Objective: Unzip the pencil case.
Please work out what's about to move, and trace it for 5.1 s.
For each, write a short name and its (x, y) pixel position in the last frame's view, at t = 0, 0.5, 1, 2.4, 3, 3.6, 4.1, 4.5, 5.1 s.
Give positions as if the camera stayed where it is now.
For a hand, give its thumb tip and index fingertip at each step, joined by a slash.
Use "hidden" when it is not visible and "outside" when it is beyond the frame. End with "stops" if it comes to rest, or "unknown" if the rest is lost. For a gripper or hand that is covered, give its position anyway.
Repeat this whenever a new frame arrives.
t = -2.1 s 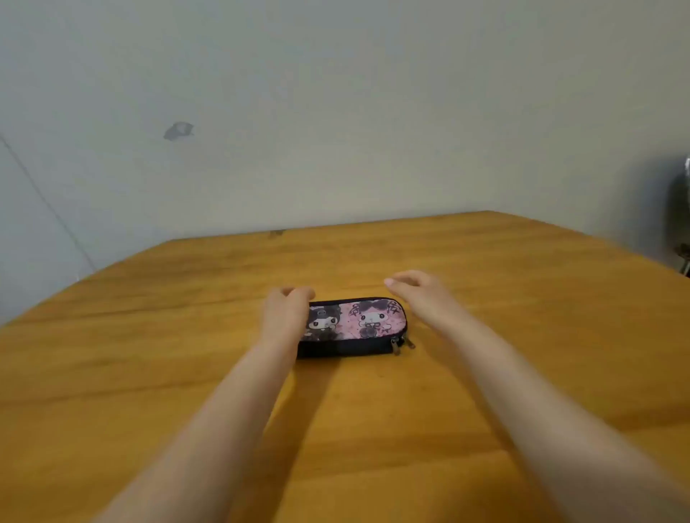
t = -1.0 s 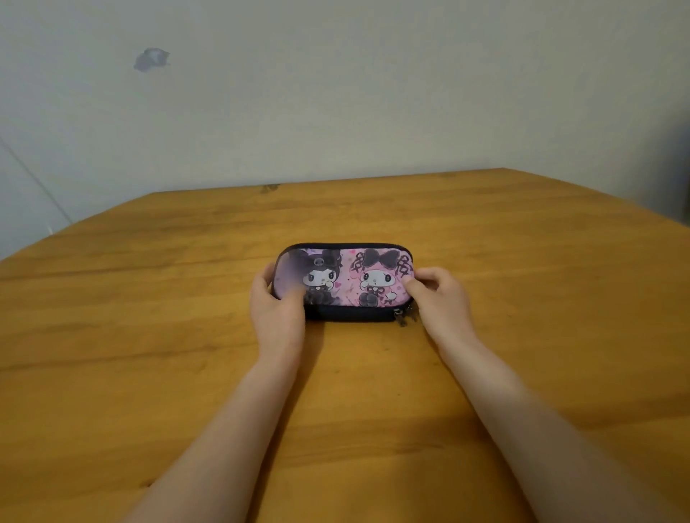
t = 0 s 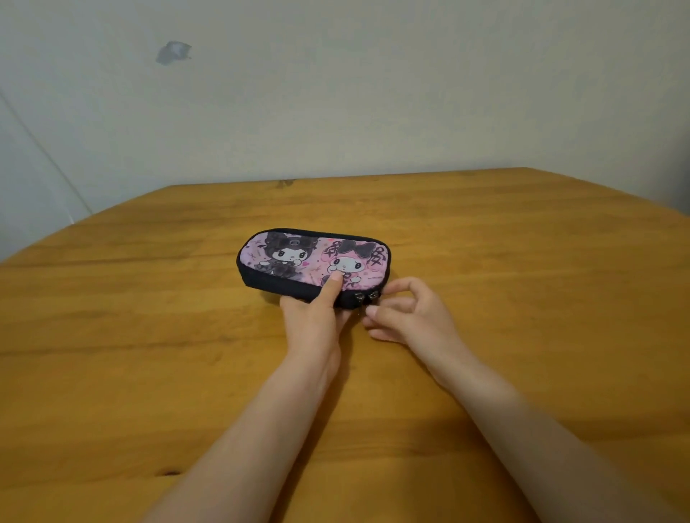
pink and black pencil case: (314, 266) (318, 261) (328, 266) (377, 287) (381, 272) (373, 276) (364, 277) (358, 281) (351, 277)
left hand: (340, 275)/(321, 266) (332, 272)/(314, 265) (323, 274)/(319, 265) (353, 287)/(361, 288) (337, 257)/(352, 269) (349, 288)/(349, 282) (334, 284)/(331, 283) (322, 282)/(319, 284) (305, 269)/(301, 280)
right hand: (366, 310)/(380, 294) (380, 293)/(380, 292) (398, 281)/(397, 281) (432, 271)/(430, 271) (398, 282)/(399, 283) (389, 290)/(389, 290) (408, 282)/(409, 285) (423, 275)/(424, 282) (423, 278)/(424, 279)

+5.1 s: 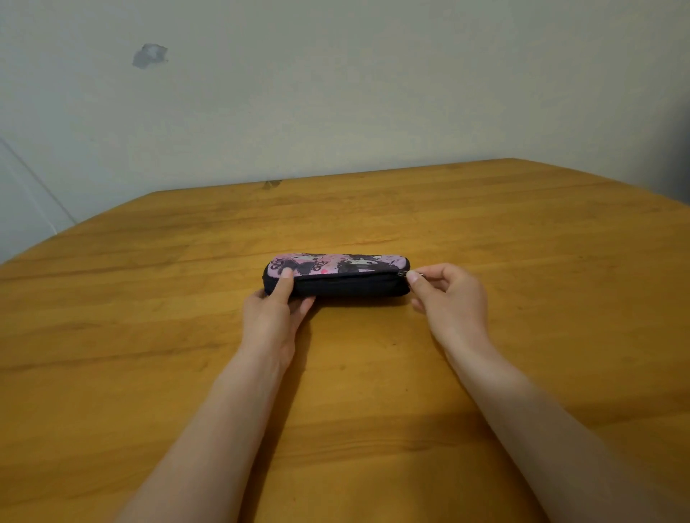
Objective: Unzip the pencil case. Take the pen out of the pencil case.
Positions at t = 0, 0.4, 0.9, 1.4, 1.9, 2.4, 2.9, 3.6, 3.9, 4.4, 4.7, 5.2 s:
pink and black pencil case: (336, 275) (322, 280) (322, 285) (330, 285) (318, 290) (337, 294) (342, 298) (331, 298) (333, 299) (351, 303) (351, 301) (350, 297)
left hand: (291, 270)/(288, 281) (356, 289)/(339, 255) (359, 296)/(364, 293) (374, 301)/(369, 294) (372, 297)/(365, 298) (386, 308)/(380, 308) (392, 313)/(385, 315) (380, 296)/(376, 297) (384, 304)/(372, 288) (287, 275)/(291, 264) (279, 259)/(265, 257) (278, 279)/(280, 265)
right hand: (409, 272)/(410, 273) (383, 282)/(387, 288) (391, 280)/(393, 283) (406, 272)/(405, 274) (390, 280)/(390, 280) (412, 269)/(414, 273) (413, 273)/(416, 276) (392, 302)/(372, 281) (393, 292)/(381, 285) (419, 268)/(412, 266) (426, 262)/(439, 266) (399, 288)/(412, 252)

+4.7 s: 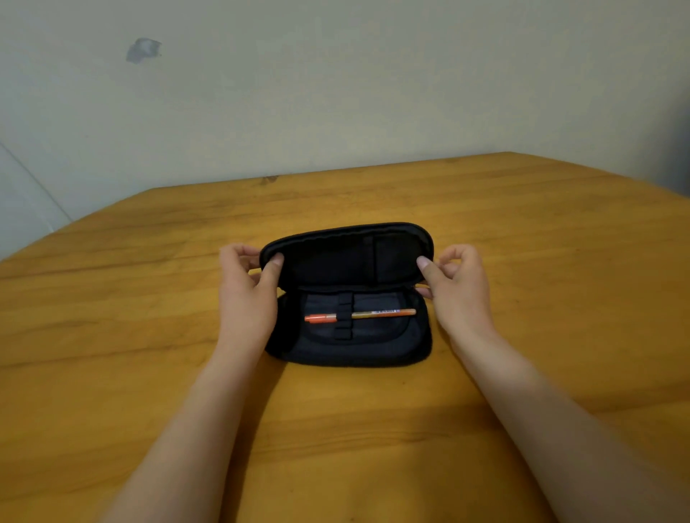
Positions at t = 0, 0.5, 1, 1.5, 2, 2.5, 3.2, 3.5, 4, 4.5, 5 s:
orange pen: (360, 315) (360, 315) (360, 315) (360, 315) (354, 312) (334, 306) (295, 281) (284, 269) (321, 277) (393, 261) (479, 258)
left hand: (275, 254)/(261, 252) (275, 274)/(276, 260) (286, 291)/(277, 267) (290, 274)/(288, 251) (339, 314)/(328, 309) (321, 300)/(322, 303) (267, 262)/(255, 249) (248, 248)/(237, 240) (288, 242)/(287, 230) (383, 241)/(376, 226) (477, 262)/(469, 246)
right hand: (423, 255)/(436, 259) (396, 282)/(409, 246) (370, 295)/(409, 253) (371, 296)/(387, 242) (355, 321)/(359, 282) (355, 317)/(358, 281) (356, 314)/(358, 275) (355, 315)/(357, 276) (366, 280)/(354, 268) (384, 277)/(391, 265) (476, 278)/(479, 265)

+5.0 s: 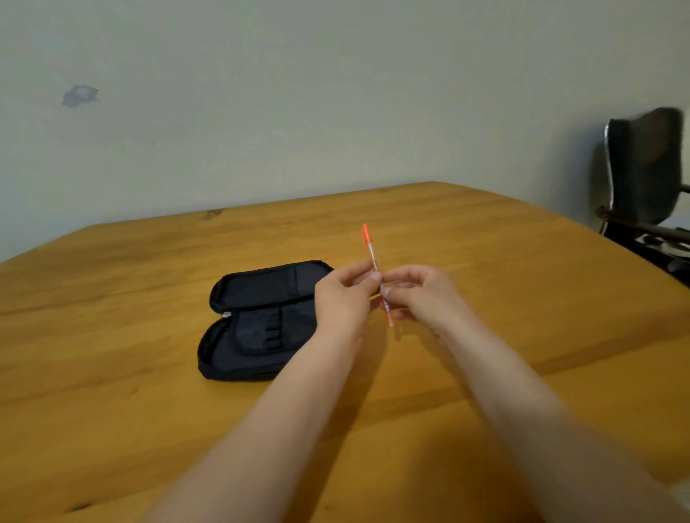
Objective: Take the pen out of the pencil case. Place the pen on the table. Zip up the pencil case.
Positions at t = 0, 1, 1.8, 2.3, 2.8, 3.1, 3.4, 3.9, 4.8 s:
pink and black pencil case: (274, 320) (274, 320) (274, 320) (274, 320) (275, 320) (278, 320) (278, 320) (270, 311) (260, 306)
orange pen: (378, 276) (403, 313) stops
left hand: (378, 279)/(373, 266) (400, 320)/(404, 302) (391, 312)/(395, 297) (338, 284)/(342, 260) (246, 291)/(254, 266) (218, 302)/(226, 278) (216, 307)/(214, 284) (201, 303)/(192, 277) (165, 279)/(192, 278)
right hand: (380, 293)/(379, 282) (400, 316)/(399, 317) (403, 310)/(405, 309) (355, 268)/(358, 269) (326, 271)/(333, 269) (322, 274)/(333, 269) (324, 276)/(328, 271) (325, 277)/(329, 268) (327, 259)/(317, 277)

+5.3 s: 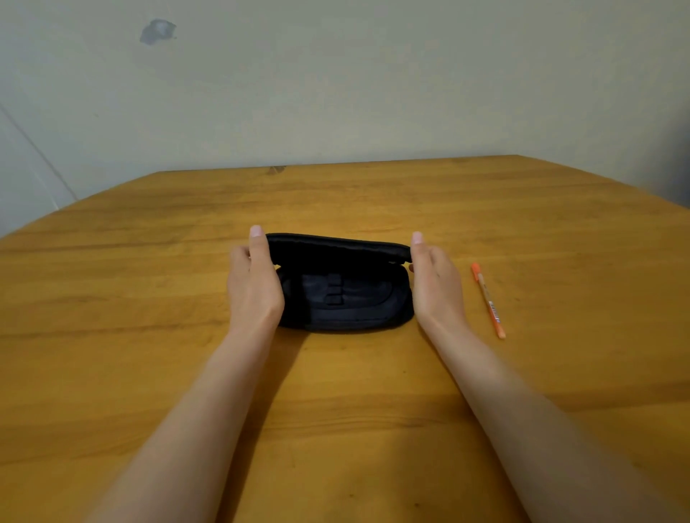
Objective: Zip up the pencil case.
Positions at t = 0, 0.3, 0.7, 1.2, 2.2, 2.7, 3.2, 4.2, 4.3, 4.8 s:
pink and black pencil case: (341, 281) (339, 291) (340, 292) (340, 291) (332, 272) (326, 271) (330, 268) (324, 260) (324, 258) (335, 246)
left hand: (251, 227)/(271, 250) (280, 242)/(270, 250) (291, 277)/(275, 257) (290, 279)/(268, 247) (377, 241)/(372, 207) (362, 245)/(376, 217) (358, 244)/(381, 219) (358, 232)/(369, 213) (358, 230)/(367, 213) (354, 215)/(362, 197)
right hand: (421, 234)/(406, 266) (406, 242)/(404, 268) (395, 269)/(402, 270) (389, 270)/(399, 288) (379, 265)/(399, 241) (397, 233)/(390, 230) (400, 227)/(403, 233) (406, 232)/(408, 225) (407, 232)/(410, 226) (418, 228)/(421, 221)

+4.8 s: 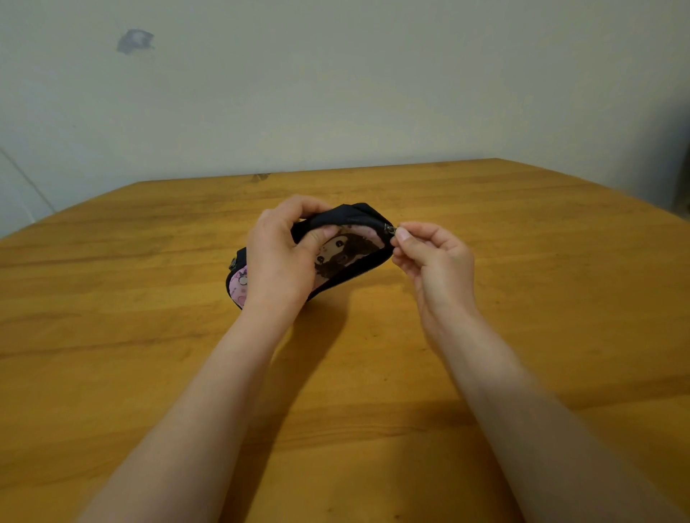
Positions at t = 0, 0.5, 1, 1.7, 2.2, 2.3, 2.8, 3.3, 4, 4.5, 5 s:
pink and black pencil case: (310, 256) (324, 248) (333, 250) (317, 238) (329, 241) (331, 243) (334, 246) (328, 250) (316, 255) (312, 259) (311, 263)
left hand: (330, 224)/(337, 206) (317, 207)/(313, 190) (304, 205)/(296, 186) (282, 215)/(283, 149) (300, 210)/(301, 182) (301, 214)/(303, 191) (297, 221)/(298, 208) (282, 216)/(286, 209) (249, 220)/(255, 213) (235, 229)/(243, 220) (251, 238)/(266, 204)
right hand: (395, 235)/(397, 228) (398, 234)/(399, 227) (395, 226)/(393, 220) (347, 179)/(343, 179) (310, 200)/(307, 206) (312, 206)/(309, 211) (322, 203)/(321, 210) (344, 204)/(343, 212) (369, 224)/(365, 236) (378, 231)/(376, 241) (378, 238)/(376, 244)

